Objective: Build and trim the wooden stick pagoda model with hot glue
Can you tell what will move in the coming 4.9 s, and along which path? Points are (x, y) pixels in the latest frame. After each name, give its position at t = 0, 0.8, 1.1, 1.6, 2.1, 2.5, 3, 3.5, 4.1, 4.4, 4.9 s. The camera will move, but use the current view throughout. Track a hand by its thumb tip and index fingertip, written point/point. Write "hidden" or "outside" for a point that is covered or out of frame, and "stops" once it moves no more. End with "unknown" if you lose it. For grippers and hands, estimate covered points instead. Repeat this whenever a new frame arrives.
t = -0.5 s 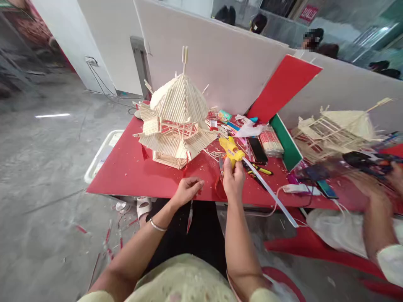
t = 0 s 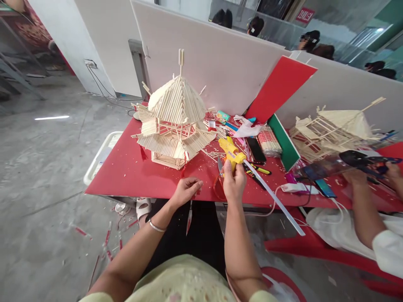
yellow hot glue gun: (232, 152) (220, 153) (221, 152) (223, 158) (225, 149) (226, 149) (226, 148) (222, 147) (228, 154) (240, 180) (238, 194)
left hand: (202, 181)/(201, 189) (203, 182)/(201, 189) (203, 182)/(201, 189) (203, 182)/(201, 188) (203, 182)/(201, 189) (203, 182)/(201, 189) (196, 176)/(194, 168) (193, 174)/(189, 164) (197, 176)/(197, 180) (200, 180)/(200, 179) (213, 179)/(216, 175)
right hand: (227, 162)/(226, 159) (215, 161)/(222, 153) (218, 162)/(224, 153) (219, 167)/(219, 165) (222, 157)/(219, 159) (222, 156)/(218, 160) (222, 155)/(219, 159) (218, 156)/(216, 156) (227, 166)/(221, 170) (238, 194)/(233, 195) (236, 209)/(234, 198)

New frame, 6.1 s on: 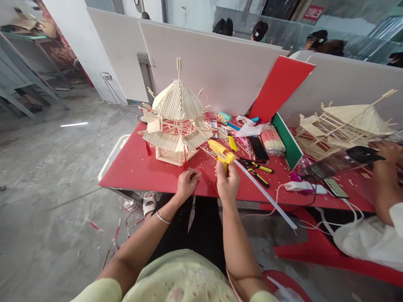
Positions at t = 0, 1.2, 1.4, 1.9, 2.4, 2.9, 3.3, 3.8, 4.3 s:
yellow hot glue gun: hidden (218, 143) (219, 143) (218, 153) (208, 150) (209, 151) (210, 163) (209, 162) (213, 164)
left hand: (199, 173)/(198, 178) (193, 169)/(191, 176) (194, 170)/(189, 182) (200, 174)/(196, 178) (199, 173)/(195, 178) (201, 175)/(199, 179) (196, 184)/(190, 189) (173, 164)/(171, 160) (187, 161)/(185, 159)

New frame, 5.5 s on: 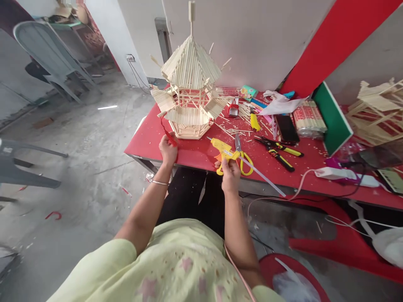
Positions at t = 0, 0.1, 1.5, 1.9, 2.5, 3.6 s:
yellow hot glue gun: (225, 152) (225, 150) hidden (275, 156) (270, 161) (270, 161)
wooden stick pagoda model: (190, 94) (190, 94) (190, 94) (190, 94) (191, 95) (180, 94)

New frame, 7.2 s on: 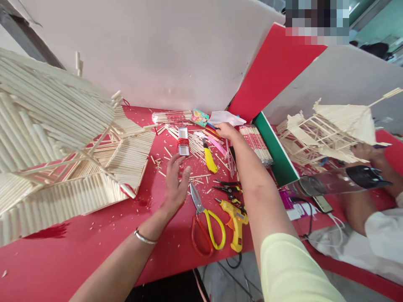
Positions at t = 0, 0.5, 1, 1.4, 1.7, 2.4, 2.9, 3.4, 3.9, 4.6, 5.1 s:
single red paper strip: hidden hidden hidden hidden hidden (133, 301) (105, 293) (112, 266) (124, 265) (162, 199) (172, 197)
bunch of red paper strips: (213, 132) (213, 128) (214, 128) (216, 125) (223, 130) outside outside (123, 289) (144, 296) (218, 168) (223, 126)
left hand: (188, 167)/(187, 158) (188, 166)/(187, 159) (188, 166)/(187, 159) (188, 167)/(189, 160) (193, 170)/(194, 177) outside (99, 299)/(108, 287) (106, 271)/(110, 258) (119, 275)/(123, 258) (149, 220)/(153, 217) (159, 211)/(163, 205)
right hand: (216, 133)/(213, 131) (219, 128)/(216, 122) (218, 127)/(218, 125) (224, 122)/(224, 123) (240, 130)/(239, 131) (163, 274)/(164, 261) (115, 292)/(128, 257) (134, 266)/(142, 244) (164, 264)/(171, 240) (255, 162)/(253, 164) (243, 126)/(242, 126)

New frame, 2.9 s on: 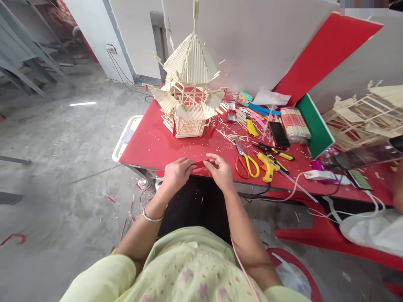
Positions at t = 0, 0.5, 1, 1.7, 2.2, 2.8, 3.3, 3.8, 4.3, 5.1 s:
scissors with red and yellow handles: (244, 159) (244, 159) (244, 159) (244, 159) (244, 159) (244, 159) (241, 157) (251, 155) (224, 140) (224, 137)
single red paper strip: (196, 165) (194, 161) (201, 161) (226, 132) (226, 139) (225, 139) (207, 149) (192, 141) (191, 128) (188, 117)
bunch of red paper strips: (203, 170) (201, 170) (215, 172) (268, 114) (268, 102) (261, 107) (261, 107) hidden hidden hidden
left hand: (195, 165)/(195, 166) (193, 161)/(193, 158) (199, 164)/(200, 159) (219, 139)/(218, 143) (220, 143)/(219, 144) (219, 144)/(218, 141) (196, 156)/(199, 153) (185, 147)/(185, 148) (185, 134)/(186, 134) (190, 122)/(185, 130)
right hand: (205, 161)/(206, 155) (209, 160)/(209, 157) (227, 160)/(228, 156) (297, 113)/(295, 119) (287, 104)/(286, 105) (258, 127)/(254, 124) (243, 169)/(250, 156) (233, 162)/(242, 152) (214, 140)/(223, 137) (216, 136)/(224, 132)

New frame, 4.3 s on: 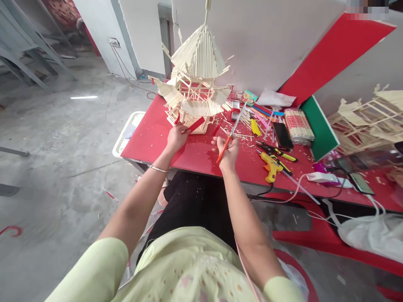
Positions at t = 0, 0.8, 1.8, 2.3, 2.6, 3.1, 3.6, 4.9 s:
wooden stick pagoda model: (197, 85) (198, 85) (197, 90) (196, 88) (196, 87) (196, 86) (194, 90) (206, 95)
scissors with red and yellow handles: (229, 138) (231, 134) (229, 141) (237, 141) (236, 155) (240, 162) stops
single red paper strip: (195, 125) (197, 111) (196, 120) (195, 115) (198, 113) (198, 117) (187, 121) hidden
left hand: (189, 130)/(189, 131) (197, 117)/(191, 125) (189, 129)/(188, 134) (188, 124)/(186, 128) (190, 123)/(187, 129) (191, 127)/(186, 135) (187, 132)/(182, 142) (170, 114)/(171, 114)
right hand: (219, 137)/(227, 134) (222, 133)/(229, 129) (218, 142)/(226, 139) (228, 150)/(236, 143) (233, 159)/(237, 150) (227, 138)/(224, 133) (215, 125)/(216, 121) (214, 118)/(217, 115)

